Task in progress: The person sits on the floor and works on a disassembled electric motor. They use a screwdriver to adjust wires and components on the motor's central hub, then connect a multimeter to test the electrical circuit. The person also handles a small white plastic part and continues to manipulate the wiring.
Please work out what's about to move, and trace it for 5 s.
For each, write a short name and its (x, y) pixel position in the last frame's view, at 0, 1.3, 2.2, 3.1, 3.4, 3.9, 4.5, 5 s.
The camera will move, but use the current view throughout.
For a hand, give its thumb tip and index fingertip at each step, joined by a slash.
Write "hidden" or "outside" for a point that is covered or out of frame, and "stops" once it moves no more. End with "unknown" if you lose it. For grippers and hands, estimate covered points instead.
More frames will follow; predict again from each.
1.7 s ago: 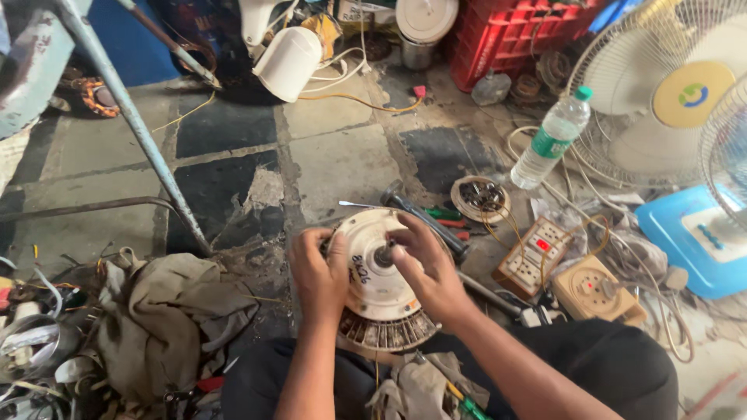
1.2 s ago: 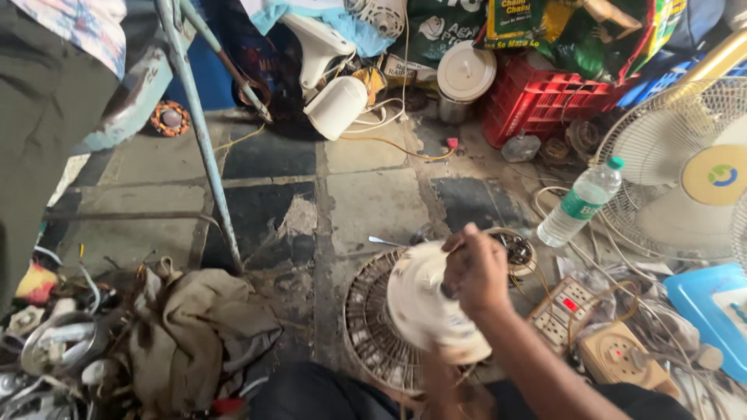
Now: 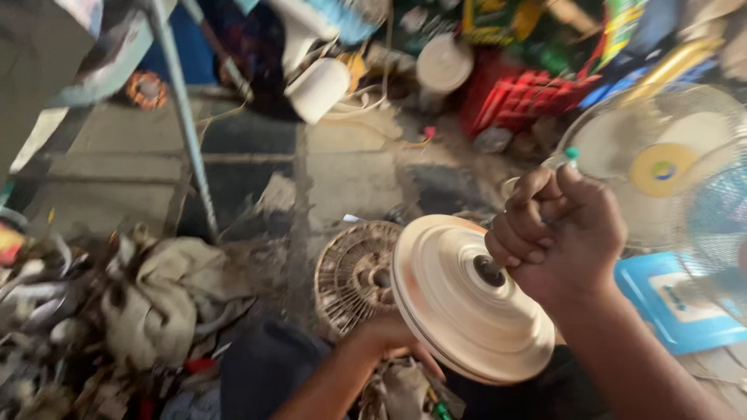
round cream ceiling fan motor: (469, 299) (402, 278) (395, 276) stops
left hand: (453, 314)/(466, 310) (268, 236)/(272, 231) (308, 284)/(308, 290) (300, 295)/(312, 287) (290, 288)/(309, 283) (285, 291)/(297, 280) (409, 366)/(406, 358) (362, 270)/(346, 249)
right hand: (575, 170)/(530, 197) (439, 221)/(421, 243) (499, 280)/(485, 278) (479, 282)/(467, 283) (476, 283)/(470, 284) (469, 283)/(463, 284) (422, 370)/(414, 369) (498, 314)/(498, 312)

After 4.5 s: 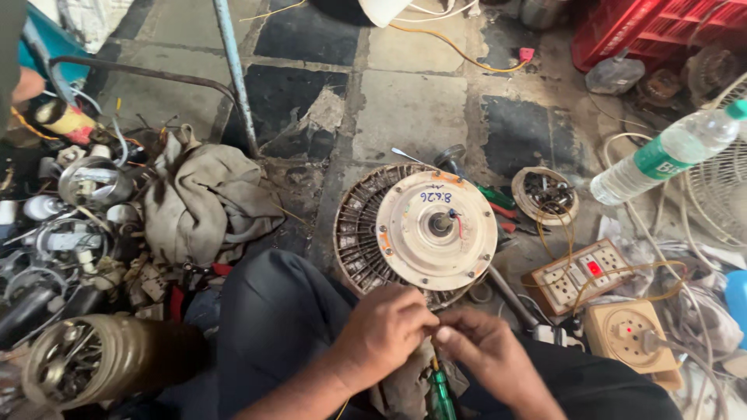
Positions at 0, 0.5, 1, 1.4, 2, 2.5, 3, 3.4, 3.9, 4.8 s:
round cream ceiling fan motor: (437, 230) (437, 229) (438, 235) (435, 235) (456, 228) (431, 216) (424, 217) stops
yellow-handled screwdriver: hidden hidden hidden hidden hidden (249, 308) (249, 308) (244, 303) (237, 296) hidden
left hand: (428, 332)/(426, 324) (398, 217)/(385, 191) (393, 208)/(392, 191) (394, 209)/(391, 191) (404, 202)/(400, 187) (379, 191)/(368, 173) (440, 354)/(441, 348) (265, 283)/(248, 276) (235, 318)/(221, 313) (394, 363)/(396, 341)
right hand: (444, 336)/(438, 331) (553, 299)/(554, 296) (447, 232)/(448, 212) (431, 221)/(465, 223) (502, 248)/(513, 237) (531, 280)/(536, 270) (472, 330)/(469, 317) (474, 352)/(468, 336) (488, 330)/(489, 306) (456, 311)/(449, 297)

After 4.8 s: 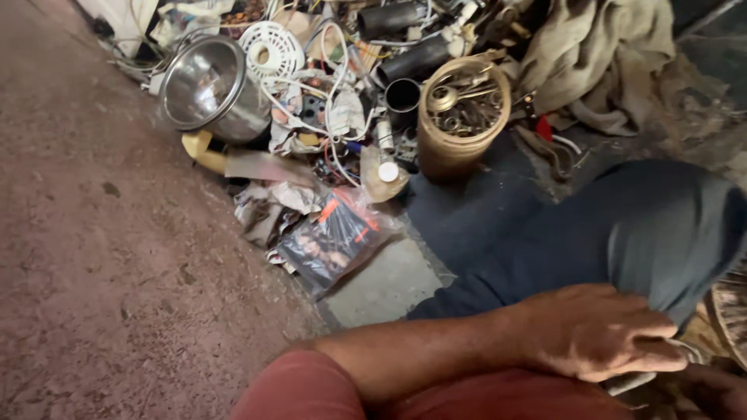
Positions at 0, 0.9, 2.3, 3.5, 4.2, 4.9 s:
yellow-handled screwdriver: hidden (606, 358) (647, 326) (713, 400) (709, 391) outside
orange and black box in plastic wrap: (331, 240) (316, 258) (352, 291) hidden hidden hidden
left hand: (652, 368)/(696, 364) (296, 246)/(310, 238) (303, 279)/(304, 271) (723, 287)/(722, 292) (731, 362)/(727, 371) outside
right hand: (672, 369)/(670, 350) (637, 375)/(623, 353) (662, 350)/(654, 328) (706, 401)/(732, 403) (739, 405)/(712, 390) outside/(698, 411)

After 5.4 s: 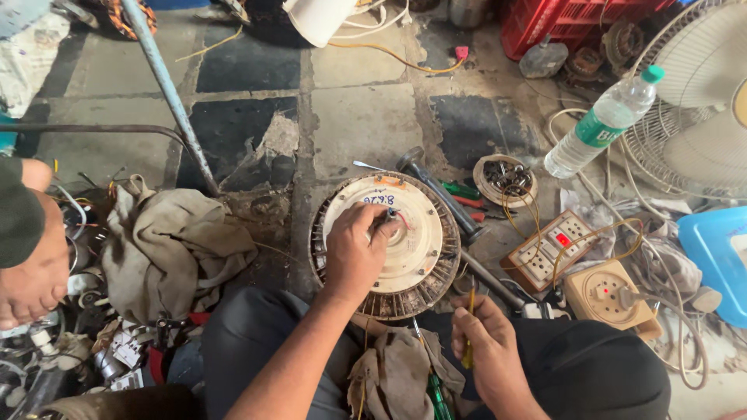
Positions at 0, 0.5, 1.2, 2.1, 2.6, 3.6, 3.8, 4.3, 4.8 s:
yellow-handled screwdriver: (470, 323) (455, 311) (429, 243) (422, 222) (434, 254) (424, 227) (434, 241) (433, 261) (407, 253)
left hand: (396, 223)/(385, 210) (388, 219)/(386, 206) (397, 218)/(393, 203) (396, 218)/(395, 204) (401, 220)/(397, 205) (364, 212)/(358, 201) (389, 228)/(381, 208) (396, 224)/(391, 200) (388, 214)/(394, 204)
right hand: (461, 313)/(456, 308) (447, 318)/(447, 303) (428, 246)/(425, 231) (431, 227)/(415, 220) (422, 260)/(429, 251) (410, 235)/(413, 244) (421, 244)/(417, 255) (423, 276)/(430, 249) (404, 265)/(405, 248)

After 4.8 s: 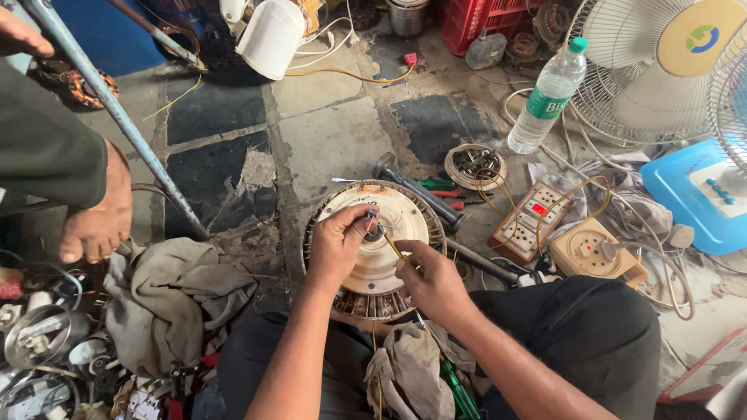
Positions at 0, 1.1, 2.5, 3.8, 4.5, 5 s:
yellow-handled screwdriver: (398, 253) (385, 244) (385, 251) (367, 269) (381, 294) (385, 253)
left hand: (372, 220)/(375, 210) (371, 220)/(372, 212) (370, 226)/(371, 216) (360, 231)/(358, 223) (362, 225)/(360, 221) (364, 225)/(363, 221)
right hand: (398, 265)/(396, 249) (393, 253)/(382, 240) (388, 257)/(379, 254) (372, 256)/(362, 263) (374, 252)/(370, 270) (383, 245)/(380, 267)

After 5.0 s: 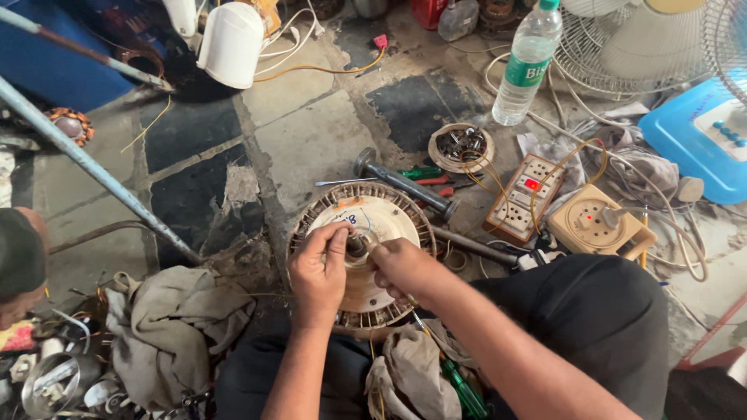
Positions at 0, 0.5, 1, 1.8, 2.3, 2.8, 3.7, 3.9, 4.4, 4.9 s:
yellow-handled screwdriver: (376, 252) (403, 245) (381, 220) (389, 222) (408, 232) (418, 247) (424, 237) (423, 239) (445, 248) (381, 265)
left hand: (345, 231)/(344, 226) (358, 235)/(354, 223) (361, 237)/(356, 225) (359, 231)/(357, 220) (358, 228)/(357, 217) (352, 231)/(356, 221) (359, 267)/(369, 241) (359, 262)/(366, 233) (352, 252)/(338, 241) (348, 235)/(352, 215)
right hand: (373, 244)/(373, 267) (388, 254)/(388, 244) (370, 234)/(378, 232) (374, 231)/(374, 233) (382, 215)/(385, 223) (390, 258)/(395, 258) (400, 237)/(405, 242) (403, 236)/(404, 250) (433, 250)/(427, 235) (386, 277)/(377, 254)

